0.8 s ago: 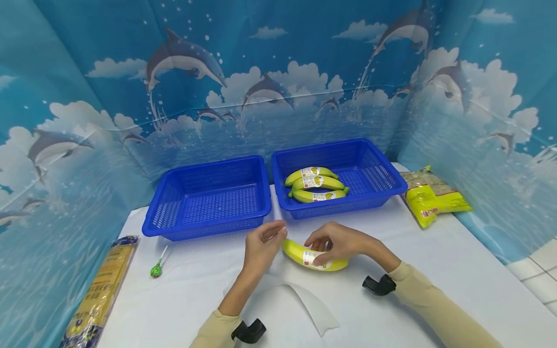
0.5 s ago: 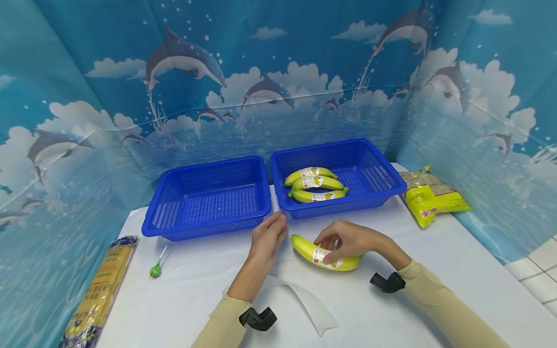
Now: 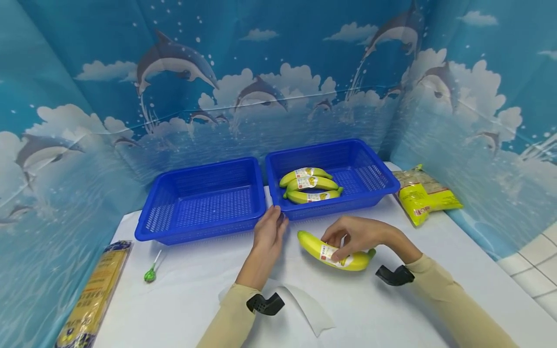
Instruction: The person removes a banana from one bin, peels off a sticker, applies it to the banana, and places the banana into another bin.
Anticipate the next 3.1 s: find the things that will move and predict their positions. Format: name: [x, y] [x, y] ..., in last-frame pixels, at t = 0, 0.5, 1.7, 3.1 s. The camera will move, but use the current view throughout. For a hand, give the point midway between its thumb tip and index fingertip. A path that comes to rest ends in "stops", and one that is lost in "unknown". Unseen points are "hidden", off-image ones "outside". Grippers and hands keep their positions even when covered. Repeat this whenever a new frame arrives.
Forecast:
yellow banana with sticker: [333, 256] [339, 237] [339, 166] [344, 181]
right hand: [335, 253] [339, 233] [343, 162] [356, 169]

